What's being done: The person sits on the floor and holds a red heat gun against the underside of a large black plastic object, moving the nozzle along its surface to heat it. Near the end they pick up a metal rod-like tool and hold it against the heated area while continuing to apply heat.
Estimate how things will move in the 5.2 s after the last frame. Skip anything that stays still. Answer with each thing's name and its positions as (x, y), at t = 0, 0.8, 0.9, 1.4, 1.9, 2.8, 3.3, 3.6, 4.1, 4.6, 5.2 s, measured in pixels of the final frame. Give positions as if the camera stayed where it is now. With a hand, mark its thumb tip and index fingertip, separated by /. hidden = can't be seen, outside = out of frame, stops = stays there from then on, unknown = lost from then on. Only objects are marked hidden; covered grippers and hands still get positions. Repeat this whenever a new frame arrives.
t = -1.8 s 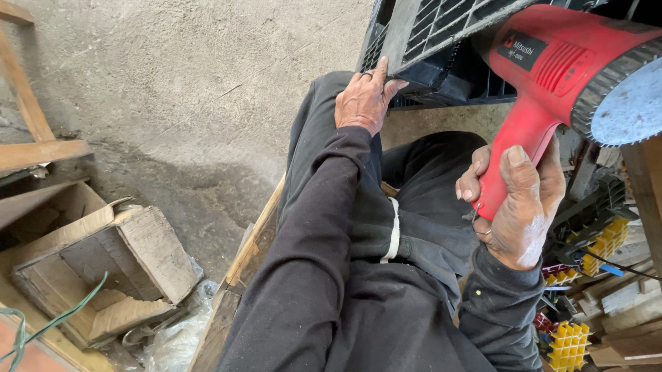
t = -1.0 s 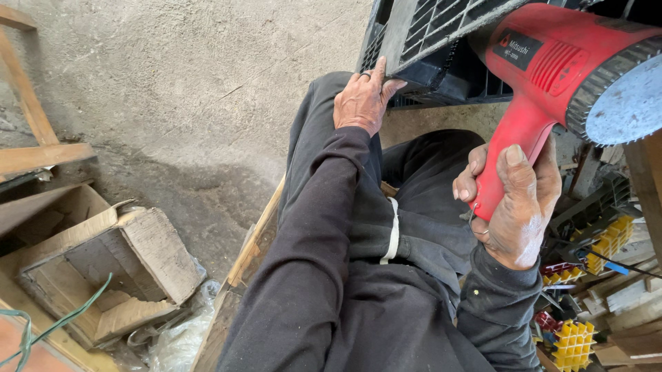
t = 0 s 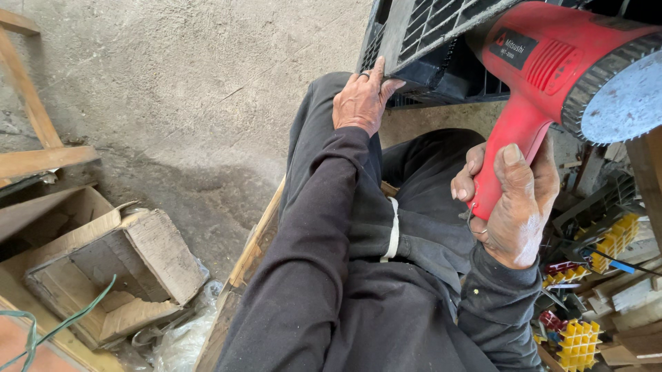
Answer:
red heat gun: (544, 72) (544, 75) (544, 75) (543, 75) (549, 77) (476, 100) (401, 127) (398, 127) (390, 136) (394, 132) (393, 114)
left hand: (408, 76)/(382, 45) (407, 79)/(382, 47) (408, 78)/(382, 46) (407, 78)/(381, 47) (409, 77)/(383, 47) (388, 86)/(374, 66) (375, 215)/(376, 188) (406, 211)/(402, 164) (410, 203)/(406, 160) (417, 197)/(411, 157) (416, 176)/(409, 137)
right hand: (512, 148)/(508, 120) (512, 150)/(506, 129) (512, 151)/(506, 130) (511, 150)/(508, 125) (518, 152)/(513, 125) (436, 174)/(445, 152) (381, 203)/(420, 148) (381, 204)/(420, 149) (374, 217)/(415, 159) (377, 212)/(417, 155) (385, 193)/(424, 133)

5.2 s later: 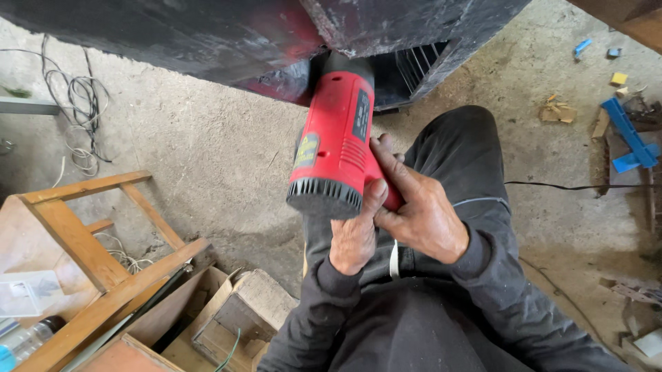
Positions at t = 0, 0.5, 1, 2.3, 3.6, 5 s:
red heat gun: (339, 134) (343, 146) (338, 155) (344, 184) (347, 198) (348, 194)
left hand: (380, 184)/(373, 143) (384, 190)/(368, 145) (378, 205)/(366, 158) (384, 241)/(376, 199) (387, 255)/(381, 210) (387, 254)/(385, 212)
right hand: (371, 206)/(377, 137) (379, 215)/(378, 143) (368, 226)/(374, 156) (363, 262)/(381, 190) (367, 275)/(383, 203) (367, 272)/(383, 200)

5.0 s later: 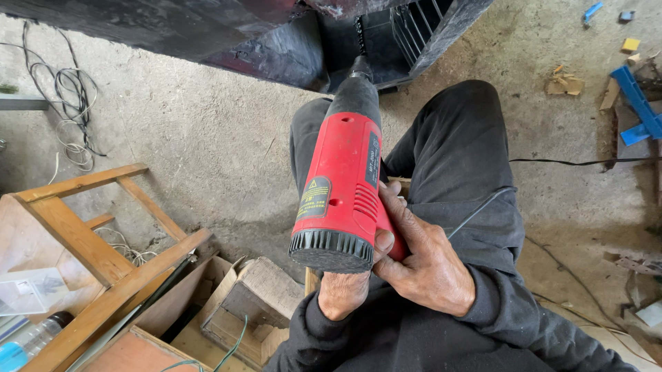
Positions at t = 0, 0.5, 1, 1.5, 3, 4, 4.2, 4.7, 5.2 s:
red heat gun: (345, 177) (346, 175) (346, 175) (345, 173) (343, 175) (341, 158) (340, 154) (337, 141) (333, 125)
left hand: (388, 237)/(385, 194) (388, 238)/(383, 195) (387, 239)/(380, 198) (388, 238)/(380, 192) (390, 237)/(380, 190) (390, 224)/(380, 174) (388, 218)/(379, 171) (388, 204)/(377, 158) (382, 189)/(368, 138)
right hand: (368, 256)/(382, 182) (368, 255)/(385, 181) (369, 252)/(384, 180) (367, 253)/(381, 179) (371, 257)/(383, 181) (365, 242)/(381, 167) (366, 239)/(381, 163) (366, 229)/(379, 152) (364, 214)/(375, 136)

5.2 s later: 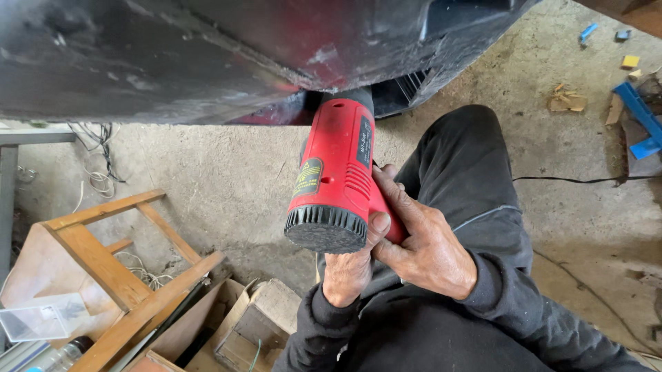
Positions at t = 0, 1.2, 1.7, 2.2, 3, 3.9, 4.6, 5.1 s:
red heat gun: (338, 157) (336, 145) (333, 136) (331, 129) (331, 123) (333, 122) (332, 126) (330, 127)
left hand: (386, 218)/(372, 168) (383, 200)/(376, 161) (380, 189)/(367, 152) (375, 181)/(369, 156) (368, 194)/(374, 171) stops
right hand: (370, 241)/(378, 166) (370, 223)/(380, 148) (369, 213)/(380, 136) (364, 201)/(379, 127) (359, 197)/(377, 123) stops

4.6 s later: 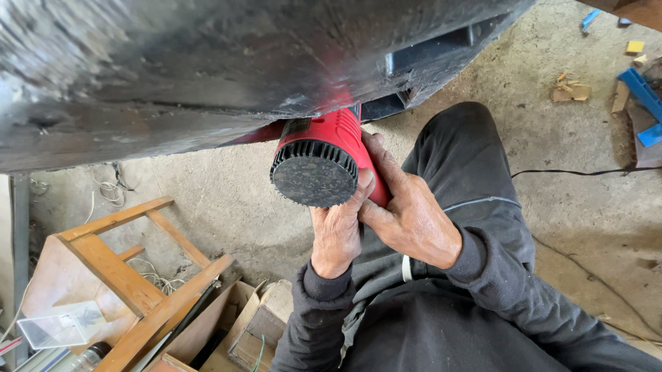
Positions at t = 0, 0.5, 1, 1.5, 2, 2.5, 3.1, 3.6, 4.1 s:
red heat gun: (327, 132) (325, 134) (322, 147) (321, 147) (321, 146) (319, 150) (320, 147) (323, 155) (325, 166)
left hand: (368, 197)/(372, 177) (369, 195)/(371, 175) (361, 190)/(357, 151) (360, 189)/(356, 152) unknown
right hand: (356, 201)/(369, 131) (353, 202)/(369, 131) (354, 216)/(367, 141) (352, 215)/(366, 141) (353, 215)/(366, 139) (352, 219)/(364, 143) (351, 223)/(363, 149) (351, 234)/(365, 161) (354, 244)/(364, 172)

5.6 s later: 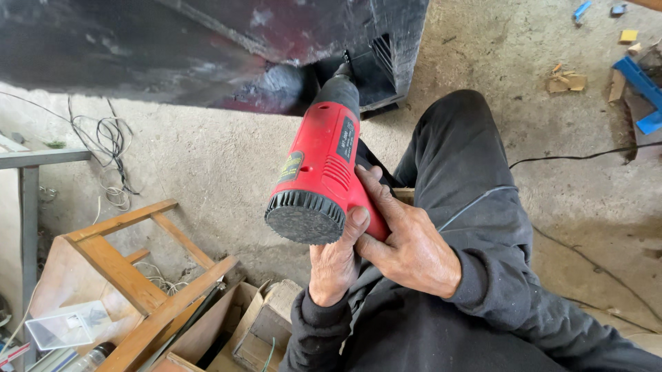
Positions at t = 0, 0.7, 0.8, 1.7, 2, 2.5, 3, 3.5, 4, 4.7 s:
red heat gun: (326, 158) (337, 183) (344, 188) (374, 183) (386, 189) (379, 184) (383, 182) (380, 179) (349, 196) (355, 193)
left hand: (363, 212)/(358, 172) (378, 238)/(374, 198) (383, 239)/(377, 199) (415, 238)/(408, 195) (426, 240)/(417, 196) (418, 236)/(413, 193) (426, 240)/(424, 211) (417, 240)/(421, 212) (363, 266)/(361, 250) (408, 306)/(394, 299)
right hand: (355, 236)/(364, 164) (367, 255)/(375, 186) (374, 259)/(380, 190) (407, 250)/(407, 189) (415, 257)/(419, 193) (408, 250)/(411, 187) (409, 248)/(411, 187) (405, 252)/(411, 183) (387, 266)/(383, 196) (395, 261)/(393, 191)

